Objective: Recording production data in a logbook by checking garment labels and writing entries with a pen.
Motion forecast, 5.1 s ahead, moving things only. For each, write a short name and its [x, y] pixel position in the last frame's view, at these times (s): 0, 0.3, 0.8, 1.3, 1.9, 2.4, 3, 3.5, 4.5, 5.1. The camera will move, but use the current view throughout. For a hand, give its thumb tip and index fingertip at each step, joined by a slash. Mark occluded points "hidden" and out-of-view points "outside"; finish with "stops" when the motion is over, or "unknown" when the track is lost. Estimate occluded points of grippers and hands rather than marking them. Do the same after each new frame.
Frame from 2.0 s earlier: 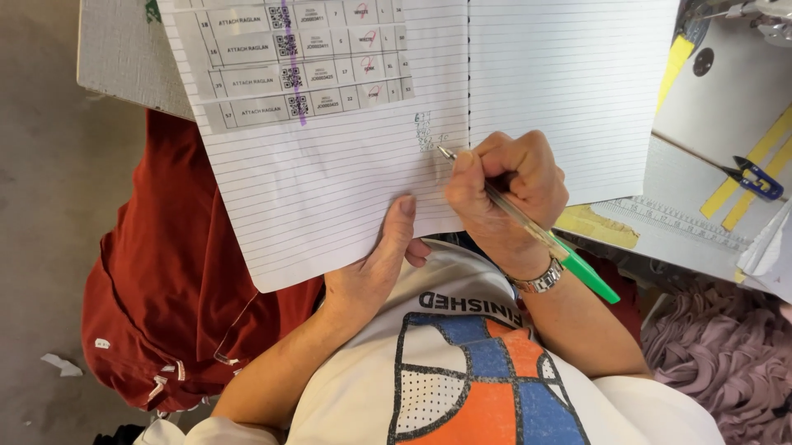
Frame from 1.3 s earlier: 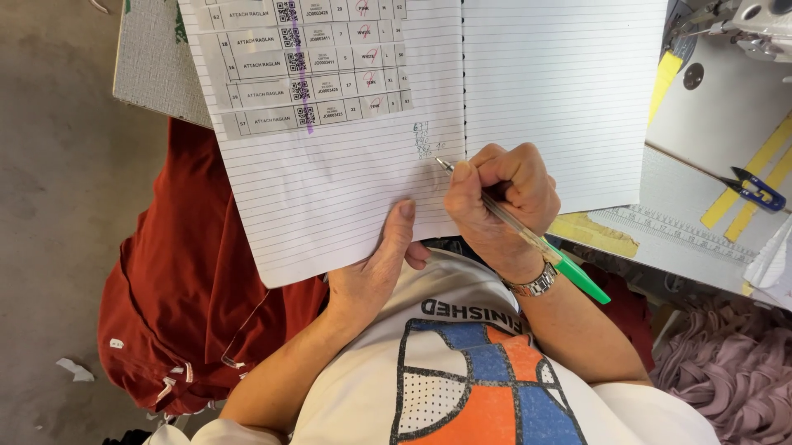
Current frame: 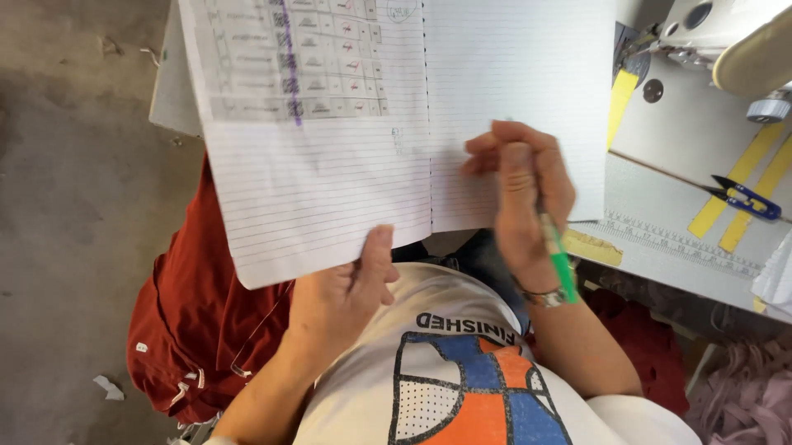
lined logbook with pasted labels: [408, 105] [416, 110] [432, 107] [428, 105] [436, 101] [437, 104] [440, 104] [441, 105] [437, 103] [426, 104]
clear ballpoint pen with green cap: [548, 229] [658, 231] [663, 211] [652, 211] [656, 215] [652, 210] [652, 221] [682, 213] [688, 209] [588, 224]
left hand: [394, 239]/[402, 274] [474, 236]/[484, 218] outside/[624, 416] [427, 384]/[450, 346] [265, 223]/[277, 198] [245, 191]/[265, 207] [641, 238]/[655, 234] [565, 262]/[596, 192] [553, 255]/[603, 180] [350, 205]/[331, 196]
right hand: [520, 145]/[499, 133] [636, 158]/[592, 135] [593, 154]/[594, 125] [601, 153]/[603, 128] [600, 150]/[600, 132] [597, 148]/[599, 128] [597, 158]/[596, 141] [600, 165]/[603, 134] [620, 166]/[617, 128] [607, 174]/[529, 124]

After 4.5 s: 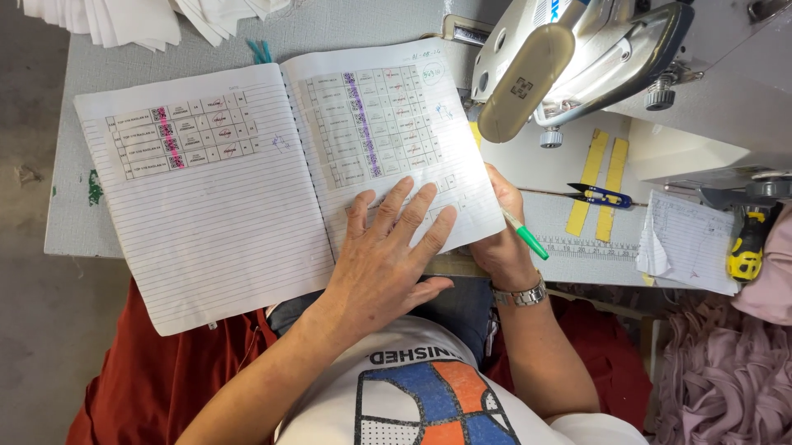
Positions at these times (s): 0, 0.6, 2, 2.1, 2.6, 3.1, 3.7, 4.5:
lined logbook with pasted labels: [301, 179] [287, 184] [260, 193] [260, 193] [264, 196] [266, 198] stops
clear ballpoint pen with green cap: [512, 221] [449, 250] [366, 272] [365, 272] [357, 272] [359, 272] [364, 272] [368, 273]
left hand: [447, 280]/[454, 211] [238, 284]/[221, 280] [263, 276]/[279, 265] [262, 275]/[278, 265] [272, 269]/[283, 269] [272, 266]/[284, 268] [273, 268]/[284, 263] [273, 266]/[281, 259]
right hand: [450, 200]/[449, 169] [440, 209]/[385, 179] [313, 234]/[336, 248] [314, 232]/[337, 247] [307, 232]/[328, 248] [309, 232]/[326, 248] [313, 230]/[332, 246] [319, 229]/[338, 246]

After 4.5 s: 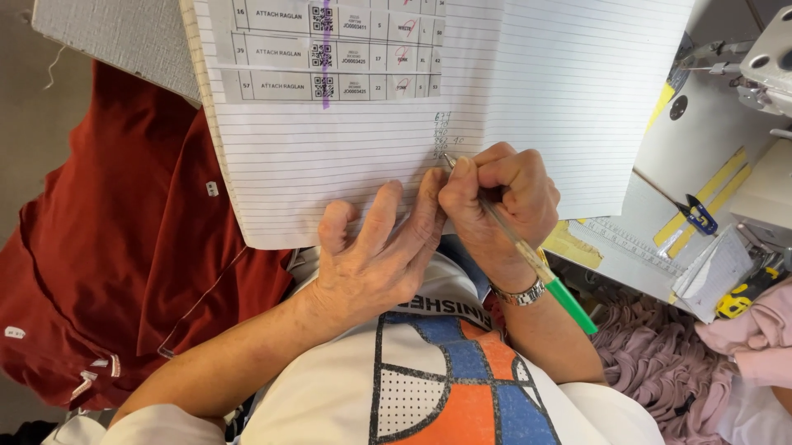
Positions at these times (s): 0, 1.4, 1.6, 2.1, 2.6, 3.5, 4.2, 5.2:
lined logbook with pasted labels: [431, 99] [440, 93] [444, 97] [440, 100] [438, 99] [475, 109] [638, 253] [548, 124]
clear ballpoint pen with green cap: [520, 244] [541, 261] [556, 242] [536, 247] [538, 247] [629, 323] [550, 338] [718, 383]
left hand: [433, 203]/[437, 194] [429, 212]/[440, 217] [444, 210]/[460, 207] [451, 214]/[460, 201] [454, 214]/[458, 199] [439, 231]/[457, 217] [592, 393]/[603, 344] [561, 254]/[599, 238]
right hand: [467, 160]/[485, 192] [512, 169]/[518, 192] [512, 168]/[531, 174] [478, 167]/[497, 197] [482, 163]/[500, 197] [575, 248]/[580, 224] [549, 348]/[516, 314] [778, 407]/[749, 405]

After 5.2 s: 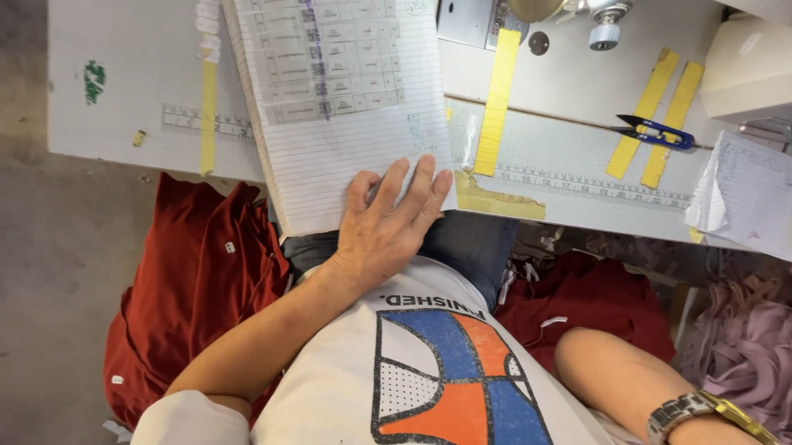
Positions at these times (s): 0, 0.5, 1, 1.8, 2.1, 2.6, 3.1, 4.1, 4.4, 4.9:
clear ballpoint pen with green cap: [565, 268] [672, 261] [516, 190] [504, 203] stops
left hand: [437, 204]/[448, 175] [420, 192]/[443, 176] [420, 195]/[447, 175] [429, 190]/[446, 173] stops
right hand: [643, 278]/[579, 275] [667, 207]/[572, 190] [464, 150]/[473, 146] [462, 160]/[473, 162] [465, 161]/[475, 164] [463, 161]/[473, 158] stops

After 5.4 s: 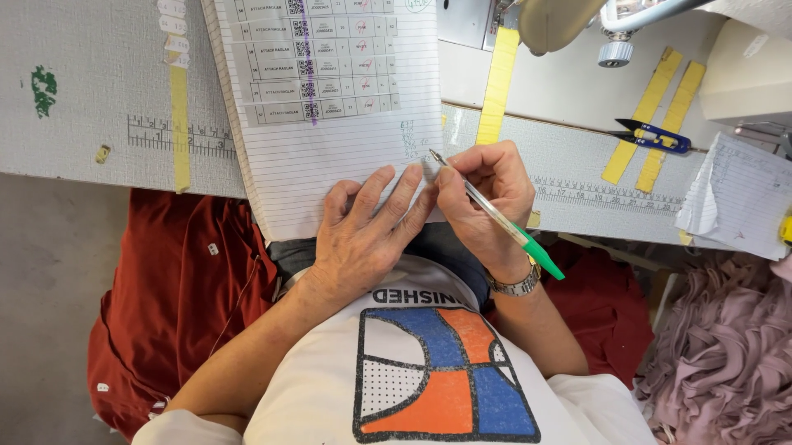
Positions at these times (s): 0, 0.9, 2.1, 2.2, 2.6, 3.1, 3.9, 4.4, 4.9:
clear ballpoint pen with green cap: [496, 214] [489, 219] [497, 203] [497, 204] [494, 204] [487, 208] stops
left hand: [420, 210]/[434, 189] [411, 204]/[422, 191] [417, 209]/[432, 191] [418, 210]/[435, 190] [408, 211]/[438, 185] [398, 212]/[434, 190] [397, 215]/[433, 189] [398, 213]/[436, 186] [402, 211]/[434, 186]
right hand: [452, 168]/[464, 166] [440, 161]/[458, 185] [452, 151]/[467, 156] [455, 153]/[470, 154] [455, 158]/[468, 161] [444, 166]/[456, 165] stops

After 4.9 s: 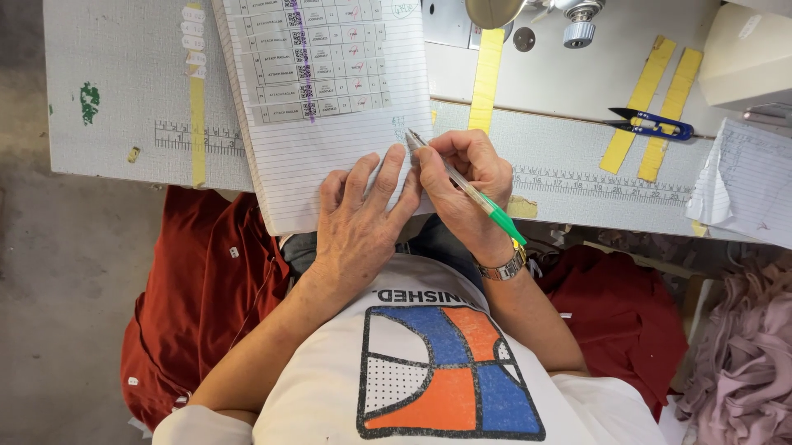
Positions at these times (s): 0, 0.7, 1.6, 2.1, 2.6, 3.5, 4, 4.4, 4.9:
clear ballpoint pen with green cap: [467, 187] [471, 186] [504, 198] [493, 166] stops
left hand: [393, 199]/[419, 172] [391, 198]/[420, 172] [391, 193]/[420, 171] [394, 190]/[419, 171] [395, 186]/[416, 169] [404, 190]/[417, 170] [409, 192]/[418, 170] [406, 191]/[417, 170] [398, 187]/[417, 169]
right hand: [425, 147]/[434, 147] [432, 146]/[438, 146] [467, 131]/[460, 125] [442, 137]/[478, 105] stops

